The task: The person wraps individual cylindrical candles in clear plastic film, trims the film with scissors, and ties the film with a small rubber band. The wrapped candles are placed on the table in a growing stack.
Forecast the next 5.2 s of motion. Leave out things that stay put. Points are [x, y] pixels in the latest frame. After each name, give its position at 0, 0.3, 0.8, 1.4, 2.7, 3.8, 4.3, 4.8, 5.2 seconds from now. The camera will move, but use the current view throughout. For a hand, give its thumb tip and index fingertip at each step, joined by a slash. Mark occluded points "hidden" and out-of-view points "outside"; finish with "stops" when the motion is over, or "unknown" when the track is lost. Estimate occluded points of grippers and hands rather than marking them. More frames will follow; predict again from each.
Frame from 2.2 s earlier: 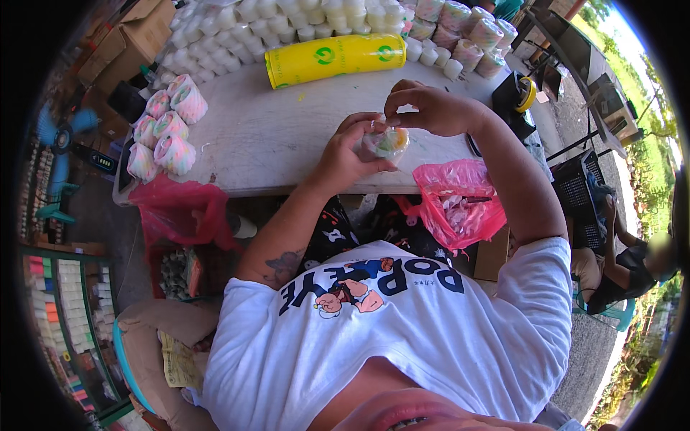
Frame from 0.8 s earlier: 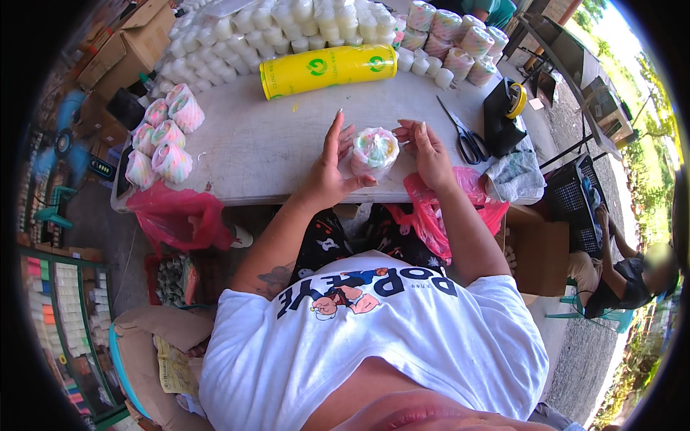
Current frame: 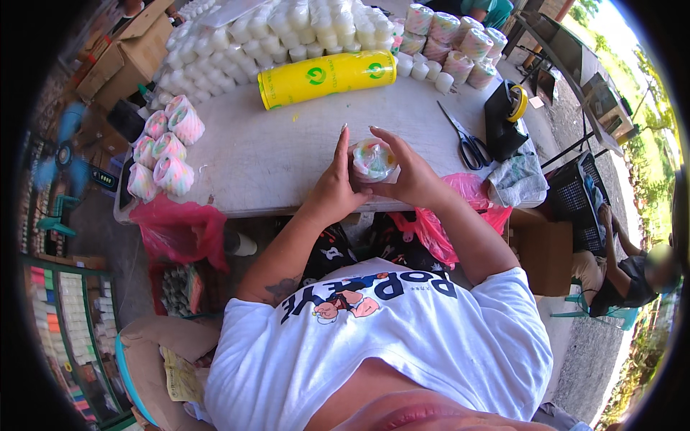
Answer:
pastel striped candle: [372, 161] [431, 80] [396, 135] [392, 158] [395, 162] [495, 35] [497, 76] stops
left hand: [376, 196]/[343, 128] [374, 193]/[337, 129] [391, 192]/[370, 128] [400, 183]/[398, 143] [404, 190]/[382, 143] [390, 177]/[370, 130] [390, 179]/[379, 140] [385, 165]/[373, 132] [273, 110]/[248, 99]
right hand: [372, 191]/[375, 129] [414, 99]/[453, 56] [385, 159]/[424, 98] [523, 122]/[519, 126] [394, 145]/[405, 119] [487, 42]/[507, 24] [499, 82]/[502, 64] [462, 78]/[459, 52] [371, 93]/[383, 66]

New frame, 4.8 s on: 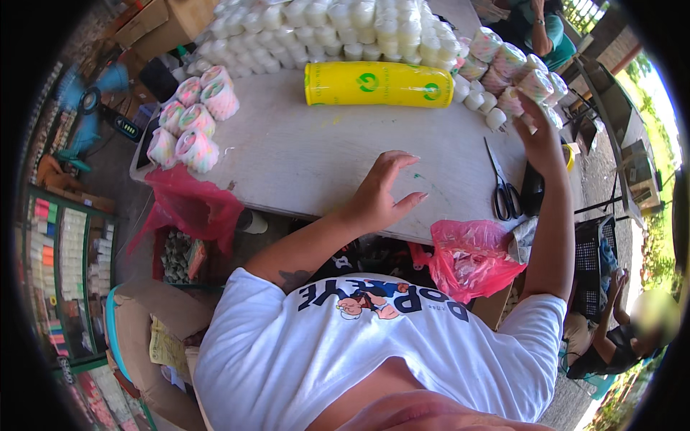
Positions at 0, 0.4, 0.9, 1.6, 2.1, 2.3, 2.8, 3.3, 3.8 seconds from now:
yellow roll of plastic film: [378, 84] [378, 84] [383, 102] [383, 103] [386, 106] [383, 106] [392, 89] [390, 91] [382, 141]
left hand: [419, 195]/[416, 159] [317, 104]/[294, 84] [321, 96]/[311, 72] [316, 64]/[312, 63] [344, 49]/[334, 48] [355, 89]/[339, 77] [354, 30]/[337, 28] [343, 3]/[333, 10] [294, 176]/[296, 168]
right hand: [519, 123]/[523, 96] [422, 112]/[441, 87] [444, 106]/[451, 87] [456, 92]/[455, 88] [452, 88]/[445, 85] [431, 100]/[436, 91] [460, 39]/[460, 40] [481, 23]/[481, 28] [453, 222]/[454, 214]

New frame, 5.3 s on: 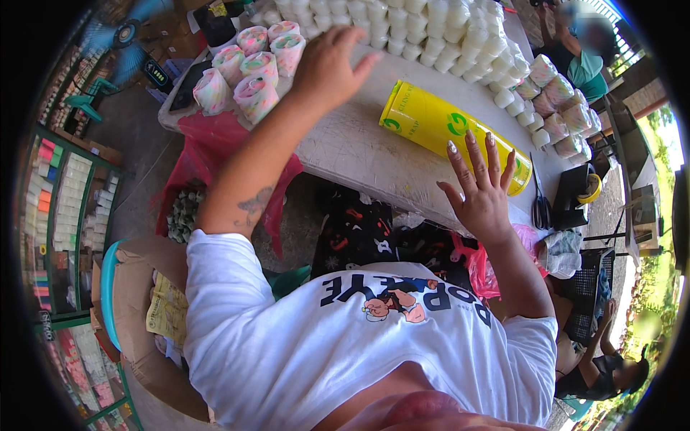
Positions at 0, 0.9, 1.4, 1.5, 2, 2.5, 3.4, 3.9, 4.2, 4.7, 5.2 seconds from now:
pastel striped candle: [287, 53] [417, 96] [448, 176] [449, 175] [450, 176] [450, 176] [449, 144] [455, 154] [453, 173] [452, 178] [453, 179]
left hand: [377, 67]/[358, 48] [417, 103]/[398, 41] [376, 232]/[370, 218] [363, 234]/[350, 216] [372, 196]/[378, 213] [371, 143]/[372, 176] [464, 124]/[462, 111] [450, 175]/[471, 123] [449, 192]/[476, 150] [455, 168]/[473, 120] [457, 172]/[476, 132]
right hand: [444, 184]/[451, 144] [462, 200]/[497, 160] [442, 198]/[455, 160] [443, 199]/[459, 160] [464, 243]/[465, 234] [499, 209]/[508, 205] [469, 137]/[474, 131] [452, 176]/[472, 138] [449, 193]/[473, 163] [448, 201]/[467, 150] [449, 204]/[454, 147]

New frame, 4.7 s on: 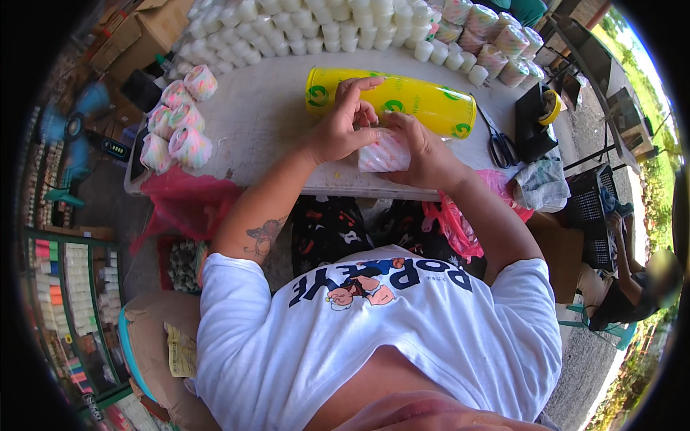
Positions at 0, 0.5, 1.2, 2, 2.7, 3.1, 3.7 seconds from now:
pastel striped candle: [384, 151] [382, 152] [380, 160] [391, 144] [393, 133] [394, 127] [392, 138]
yellow roll of plastic film: [391, 100] [391, 100] [385, 104] [387, 90] [387, 90] [381, 86] [370, 60]
left hand: [379, 140]/[381, 86] [379, 144]/[377, 97] [375, 100]/[391, 83] [393, 173]/[397, 124] [396, 173]/[395, 103] [398, 155]/[395, 105] [397, 164]/[391, 116]
right hand: [389, 174]/[384, 118] [391, 177]/[369, 120] [391, 183]/[372, 135] [396, 163]/[388, 118] [395, 156]/[395, 112] [405, 101]/[396, 89] [481, 99]/[485, 97]

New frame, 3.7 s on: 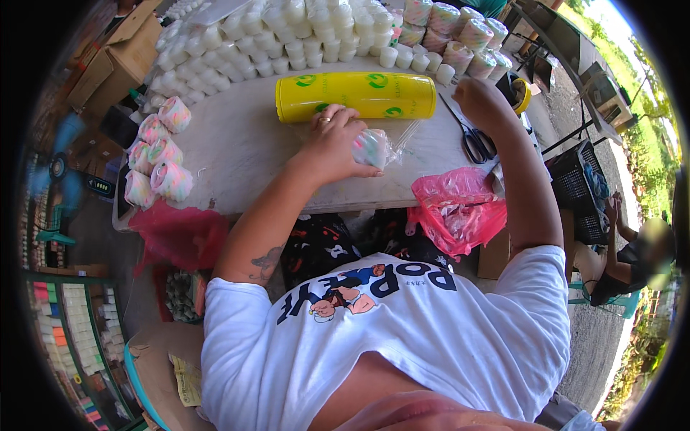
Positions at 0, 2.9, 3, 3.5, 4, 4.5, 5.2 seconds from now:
pastel striped candle: [367, 149] [374, 177] [376, 176] [371, 164] [370, 154] [365, 156] [385, 168]
left hand: [374, 174]/[363, 127] [381, 199]/[373, 160] [381, 194]/[369, 151] [376, 197]/[384, 132] [368, 171]/[383, 133] [367, 178]/[385, 137] [393, 200]/[393, 171]
right hand: [452, 98]/[455, 96] [384, 180]/[378, 154] [382, 197]/[376, 155] [391, 172]/[386, 143] [442, 125]/[404, 152] [388, 169]/[392, 168] [458, 163]/[451, 132]

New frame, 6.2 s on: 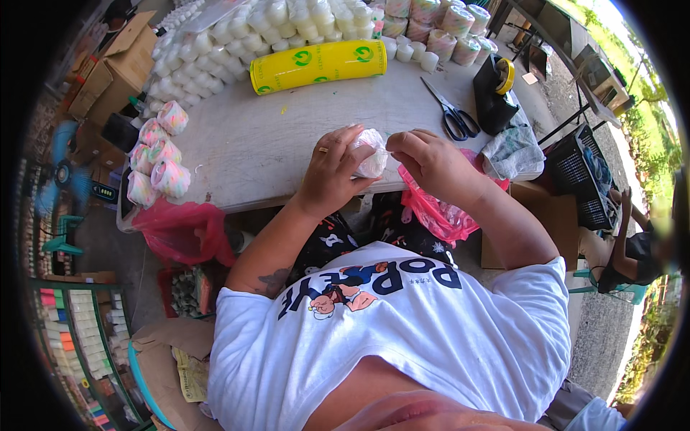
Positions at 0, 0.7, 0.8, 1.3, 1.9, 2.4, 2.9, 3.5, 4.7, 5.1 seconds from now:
pastel striped candle: [365, 153] [359, 153] [356, 151] [363, 152] [367, 141] [362, 142] [378, 145] [380, 144] [387, 170] [385, 152]
left hand: [376, 175]/[371, 146] [367, 171]/[356, 173] [365, 173]/[355, 175] [369, 170]/[372, 142] [383, 167]/[374, 131] [375, 165]/[368, 137] [392, 179]/[381, 151] [398, 179]/[384, 152] [389, 195]/[387, 179] [385, 195]/[342, 118]
right hand: [398, 161]/[393, 151] [409, 132]/[377, 193] [400, 142]/[370, 190] [392, 165]/[390, 161] [381, 120]/[395, 142] [430, 118]/[432, 117] [508, 92]/[506, 94] [500, 135]/[500, 133] [369, 155]/[362, 104] [390, 181]/[393, 102]

